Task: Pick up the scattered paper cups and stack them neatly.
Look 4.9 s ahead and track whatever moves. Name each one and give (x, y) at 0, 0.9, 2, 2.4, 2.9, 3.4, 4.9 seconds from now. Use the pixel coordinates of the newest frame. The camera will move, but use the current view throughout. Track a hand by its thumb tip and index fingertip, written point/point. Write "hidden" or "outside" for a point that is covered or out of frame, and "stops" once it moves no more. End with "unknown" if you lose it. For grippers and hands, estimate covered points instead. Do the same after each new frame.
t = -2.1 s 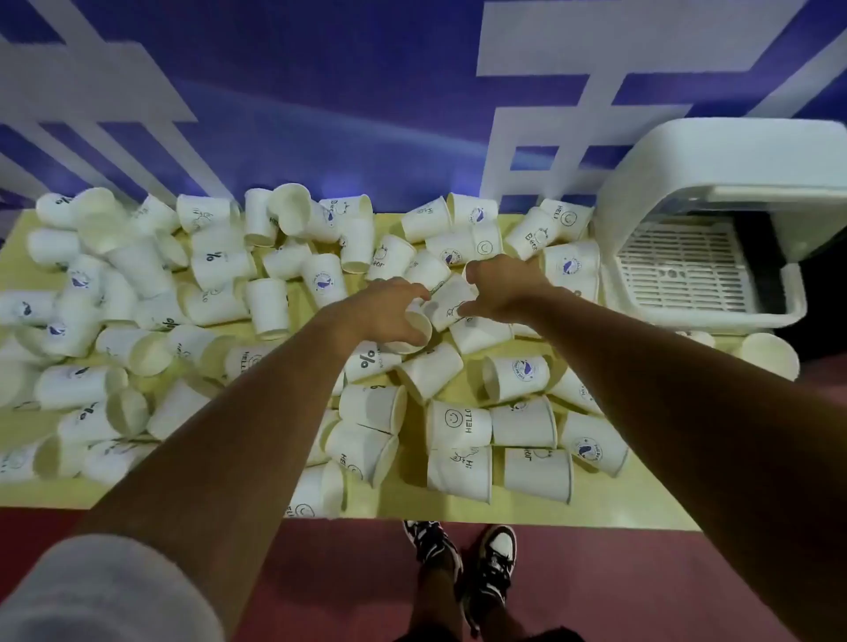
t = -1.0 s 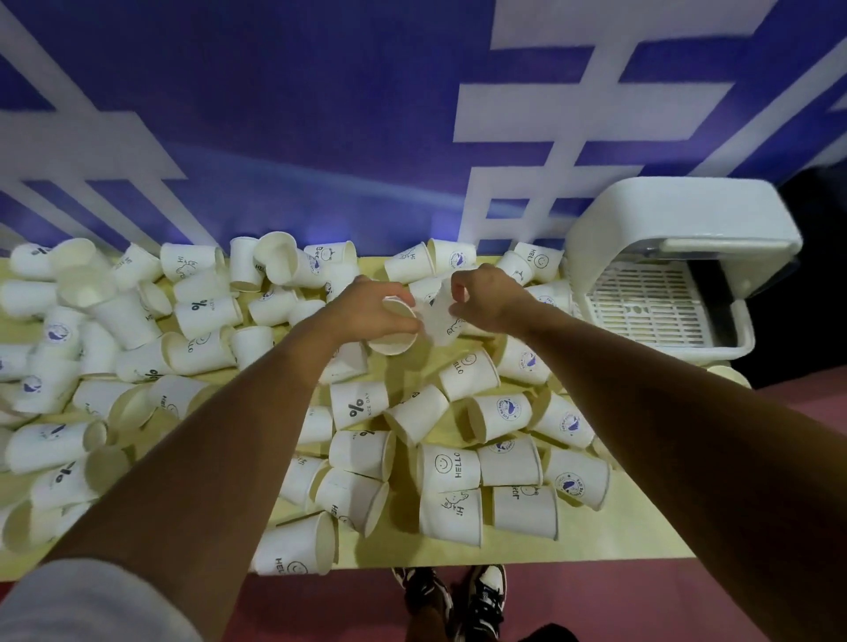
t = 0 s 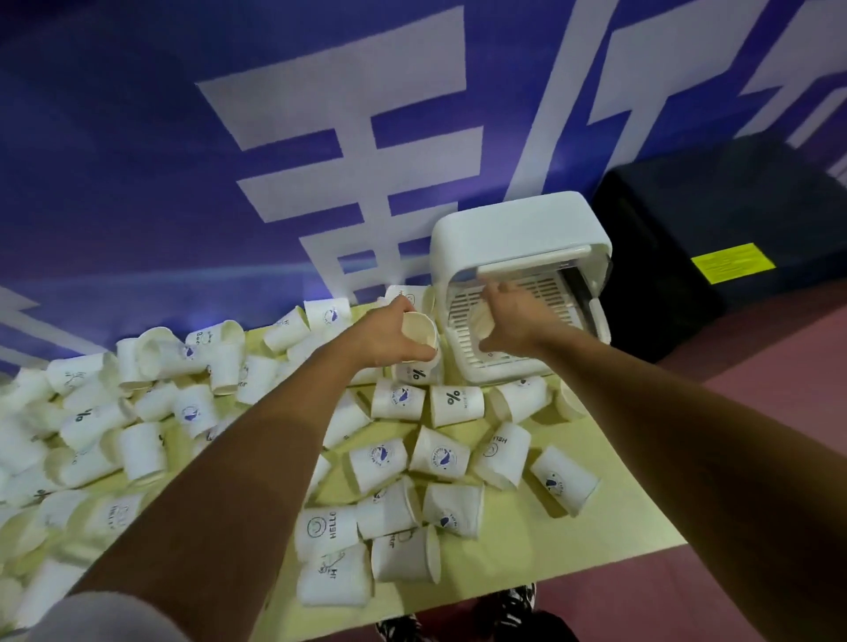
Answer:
white paper cup: (417, 336) (423, 335) (481, 328) stops
white paper cup with black print: (482, 322) (477, 332) (477, 348) hidden hidden hidden hidden
left hand: (436, 352)/(417, 314) (444, 350)/(417, 304) (434, 352)/(426, 320) (428, 359)/(418, 327) (309, 384)/(290, 351) (12, 529)/outside outside
right hand: (481, 348)/(484, 292) (472, 351)/(474, 303) (487, 353)/(496, 308) (485, 355)/(494, 319) (356, 372)/(350, 334) (101, 477)/(97, 419) outside

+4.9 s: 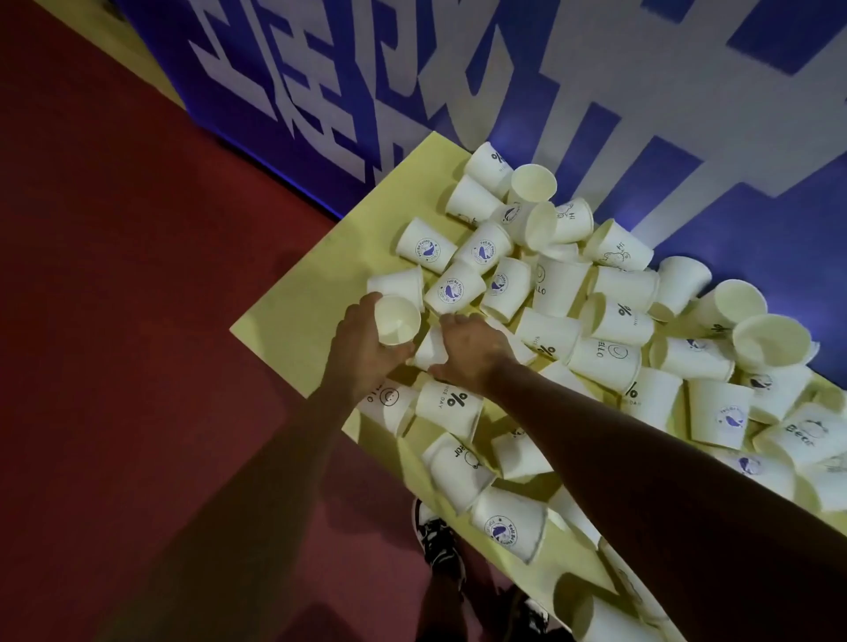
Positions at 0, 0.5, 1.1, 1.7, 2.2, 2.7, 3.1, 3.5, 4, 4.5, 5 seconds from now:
white paper cup: (396, 320) (422, 301) (788, 494) outside outside outside outside outside outside outside outside
white printed paper cup: (433, 348) (488, 343) outside outside outside outside outside outside hidden hidden hidden
left hand: (420, 347)/(380, 302) (448, 333)/(410, 277) (846, 577)/(750, 444) outside outside outside outside outside outside outside outside
right hand: (429, 363)/(445, 318) (479, 371)/(507, 314) outside outside outside outside outside outside outside outside outside

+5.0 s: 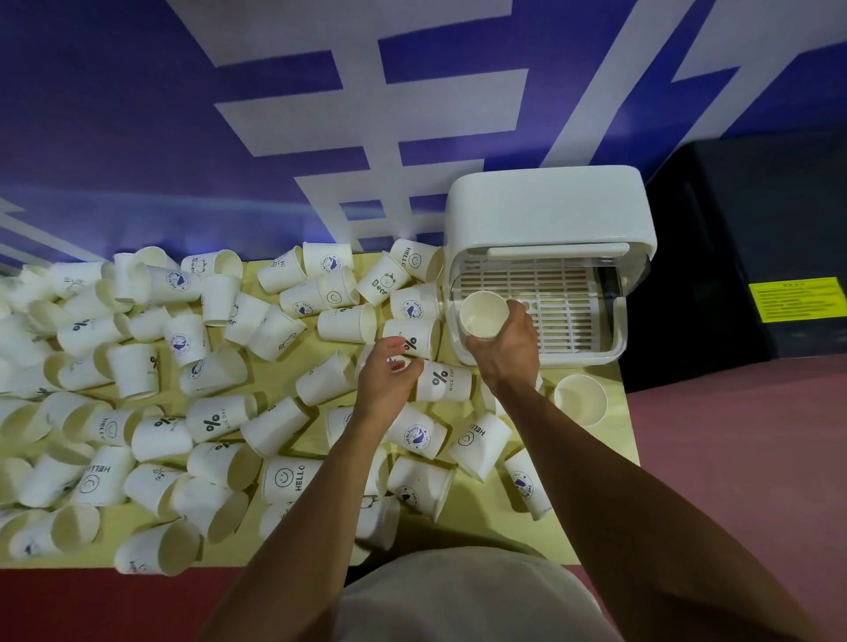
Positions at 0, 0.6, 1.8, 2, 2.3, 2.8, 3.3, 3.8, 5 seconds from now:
HELLO smiley paper cup: outside outside outside outside outside outside outside outside (324, 363)
percent sign paper cup: outside outside outside outside outside outside outside outside (379, 391)
left hand: (419, 361)/(407, 342) (415, 364)/(402, 344) (15, 532)/(3, 522) outside outside outside outside outside (321, 406)/(298, 353)
right hand: (465, 336)/(505, 307) (463, 342)/(499, 307) (53, 514)/(77, 458) outside outside outside outside outside (353, 420)/(401, 383)

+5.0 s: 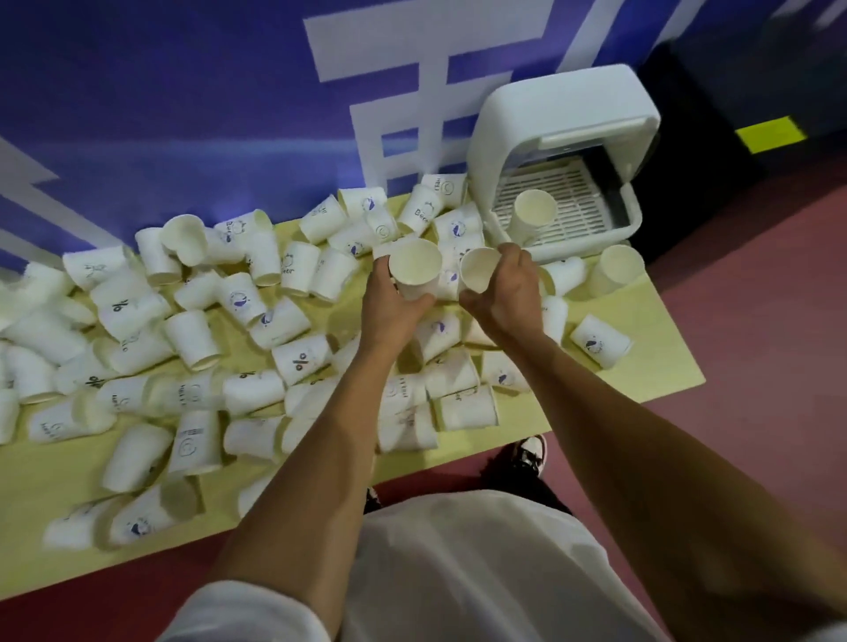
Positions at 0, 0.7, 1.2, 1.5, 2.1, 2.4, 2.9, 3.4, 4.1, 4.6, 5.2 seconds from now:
HELLO smiley paper cup: (414, 266) (505, 226) (490, 235) (494, 233) (538, 188) (533, 201) (532, 209) stops
percent sign paper cup: (479, 270) (561, 182) (547, 185) (552, 195) hidden hidden hidden hidden hidden hidden hidden
blue logo paper cup: (152, 512) (152, 512) (152, 512) (152, 512) (152, 512) (152, 512) (152, 512) (152, 512) (152, 512) (166, 501) (185, 493)
left hand: (433, 293)/(395, 256) (541, 241)/(502, 210) (525, 246)/(488, 217) (532, 240)/(495, 218) (542, 247)/(504, 223) (529, 245)/(492, 223) (519, 246)/(484, 224) (414, 353)/(373, 339) (200, 513)/(158, 506) (164, 522)/(135, 505) (171, 528)/(150, 477)
right hand: (464, 297)/(499, 257) (561, 209)/(575, 158) (543, 208)/(562, 161) (542, 204)/(552, 180) (546, 189)/(565, 156) (540, 205)/(565, 166) (532, 229)/(533, 198) (423, 345)/(413, 304) (204, 504)/(190, 449) (201, 476)/(164, 449) (202, 452)/(158, 445)

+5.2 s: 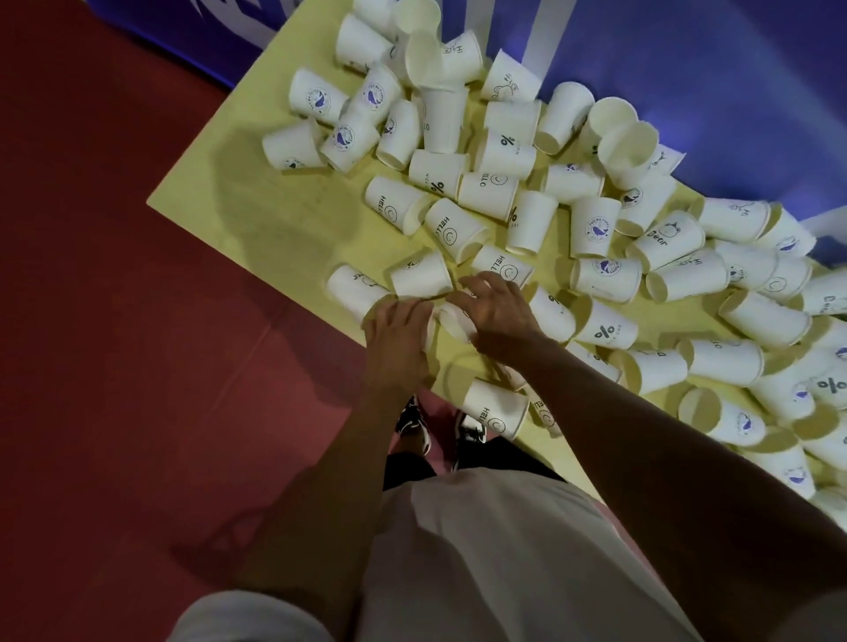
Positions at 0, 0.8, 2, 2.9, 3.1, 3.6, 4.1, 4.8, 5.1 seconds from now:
blue logo paper cup: (418, 331) (483, 279) (803, 417) outside outside outside outside outside outside
HELLO smiley paper cup: (457, 319) (549, 246) outside outside outside outside stops
left hand: (414, 359)/(429, 309) (489, 308)/(477, 251) outside outside outside outside outside outside outside
right hand: (477, 328)/(451, 290) (537, 277)/(570, 240) outside outside outside outside outside outside outside

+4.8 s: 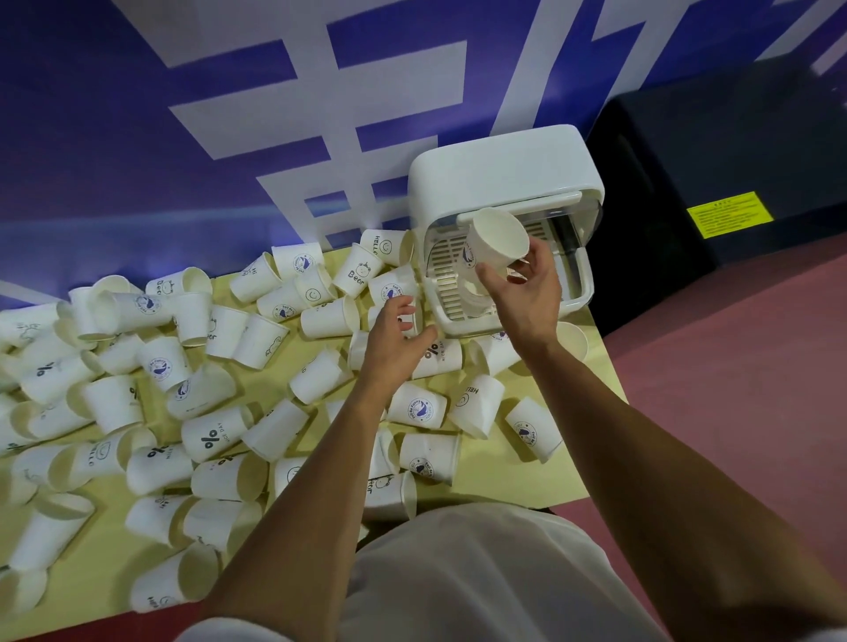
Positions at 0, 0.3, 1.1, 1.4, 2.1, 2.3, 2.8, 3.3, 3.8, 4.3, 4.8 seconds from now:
blue logo paper cup: (495, 240) (496, 253) (486, 273) (486, 273) (486, 273) (486, 273) (486, 273) hidden hidden hidden hidden
HELLO smiley paper cup: (175, 578) (175, 578) (175, 578) (175, 578) (188, 575) (188, 570) (152, 576) (74, 578) outside outside outside
left hand: (435, 326)/(413, 298) (445, 325)/(421, 300) (376, 366)/(352, 339) (274, 431)/(253, 405) (165, 622)/(156, 565) (172, 606)/(158, 554) (127, 623)/(115, 575) (45, 632)/(22, 596) outside outside outside
right hand: (478, 265)/(513, 242) (483, 278)/(514, 252) (401, 340)/(424, 300) (294, 410)/(314, 366) (150, 537)/(167, 484) (146, 533)/(161, 487) (120, 545)/(138, 499) (70, 555)/(93, 509) outside/(16, 537) outside outside

